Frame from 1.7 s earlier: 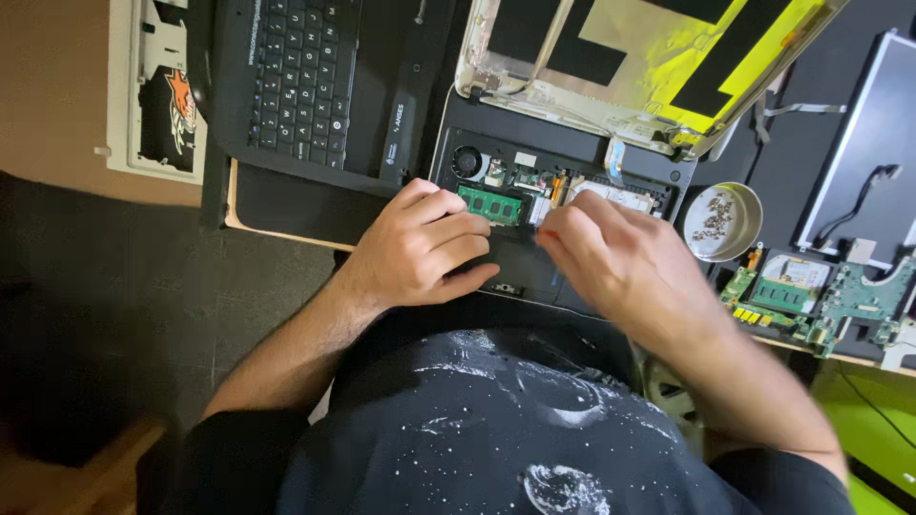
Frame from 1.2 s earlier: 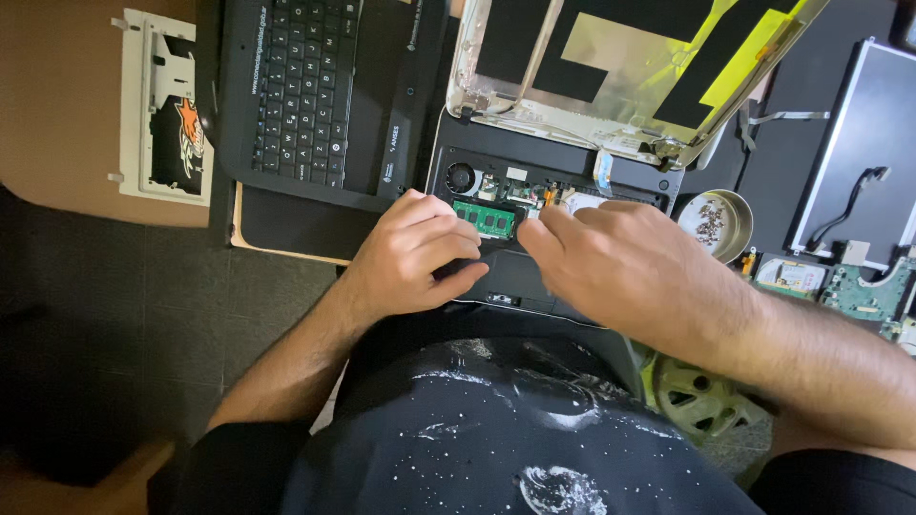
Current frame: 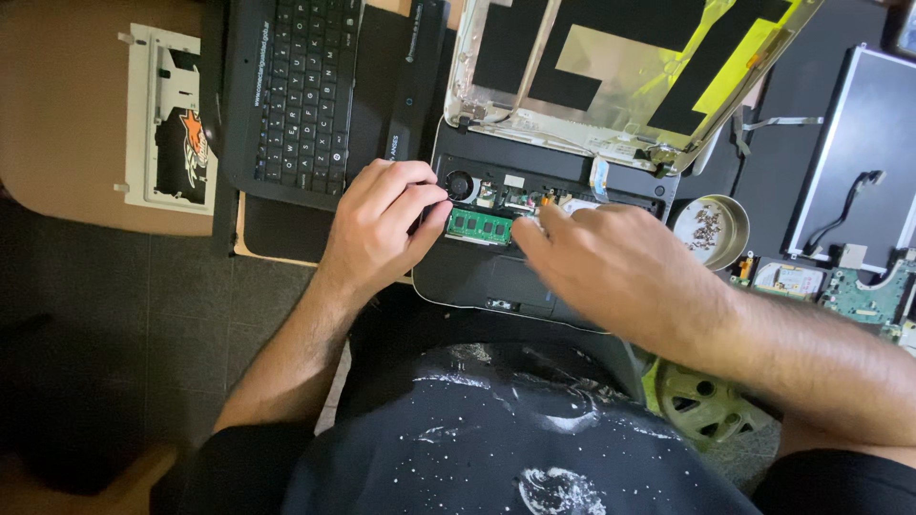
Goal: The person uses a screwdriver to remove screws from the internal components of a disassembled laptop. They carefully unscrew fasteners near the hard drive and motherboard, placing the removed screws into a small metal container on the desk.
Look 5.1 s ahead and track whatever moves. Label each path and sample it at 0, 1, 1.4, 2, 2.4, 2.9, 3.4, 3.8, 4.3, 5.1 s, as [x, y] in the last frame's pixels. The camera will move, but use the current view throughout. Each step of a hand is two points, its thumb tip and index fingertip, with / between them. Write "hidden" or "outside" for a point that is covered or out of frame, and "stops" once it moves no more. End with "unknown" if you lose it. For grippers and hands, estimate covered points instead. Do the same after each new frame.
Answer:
orange-handled screwdriver: hidden [517, 209] [556, 250] [615, 311] [615, 317] [615, 329] [770, 321] [760, 305] [781, 306] [800, 302]
left hand: [445, 196]/[439, 198] [441, 193]/[436, 201] [449, 194]/[444, 198] [451, 196]/[445, 200] [498, 210]/[486, 208] [527, 235]/[510, 166] [515, 226]/[503, 176] [509, 224]/[503, 181] stops
right hand: [556, 244]/[542, 237] [568, 241]/[549, 260] [551, 246]/[538, 263] [584, 315]/[590, 306] [589, 326]/[596, 316] [589, 338]/[598, 327] [753, 301]/[770, 305] [747, 281]/[762, 288] [766, 286]/[789, 296] [755, 283]/[798, 284]

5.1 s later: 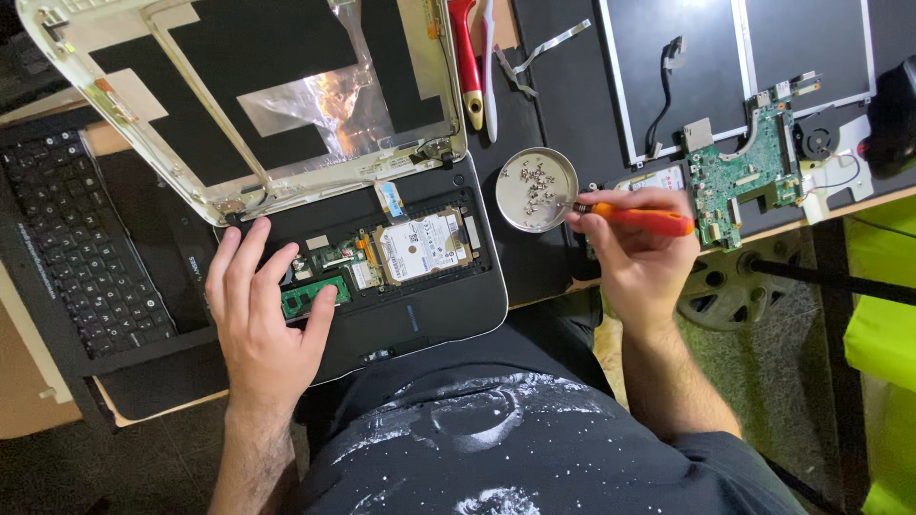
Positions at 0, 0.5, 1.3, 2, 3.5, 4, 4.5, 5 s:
orange-handled screwdriver: [634, 219] [645, 223] [586, 215] [602, 205] [549, 205] [570, 197] [577, 196] [584, 200]
right hand: [587, 219]/[623, 202] [609, 208]/[630, 208] [562, 235]/[573, 217] [580, 219]/[589, 213] [530, 227]/[541, 212] [546, 217]/[540, 210] [545, 193]/[571, 176] [545, 201]/[585, 183]

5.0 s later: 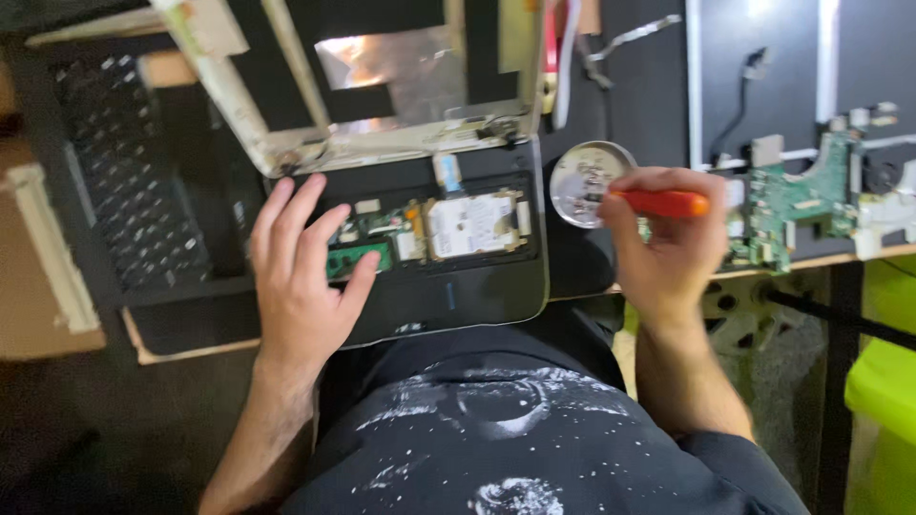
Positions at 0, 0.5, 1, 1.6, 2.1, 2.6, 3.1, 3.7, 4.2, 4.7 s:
orange-handled screwdriver: [651, 202] [557, 236] [523, 254] [518, 259] [634, 235] [592, 265] [584, 269] [583, 261] [582, 262] [552, 261]
left hand: [370, 246]/[345, 213] [400, 271]/[383, 275] [436, 261]/[411, 289] [436, 262]/[423, 291] [456, 272]/[438, 277] [503, 296]/[496, 290] [505, 297]/[500, 288] [504, 297]/[497, 289] [502, 297]/[496, 288] [439, 281]/[435, 279]
right hand: [608, 198]/[658, 184] [529, 236]/[558, 218] [496, 259]/[530, 242] [486, 263]/[523, 246] [600, 230]/[648, 222] [550, 265]/[562, 249] [548, 263]/[554, 255] [543, 255]/[568, 244] [540, 257]/[569, 243] [549, 269]/[558, 261]

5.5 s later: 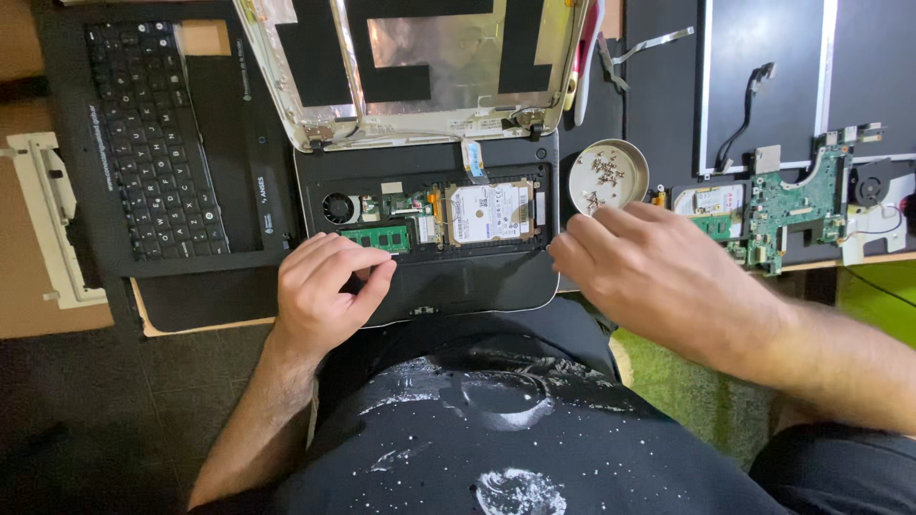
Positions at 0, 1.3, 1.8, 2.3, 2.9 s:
right hand: [597, 265]/[574, 251] [569, 262]/[574, 271] [567, 254]/[573, 263] [571, 244]/[572, 260] [579, 259]/[571, 260]

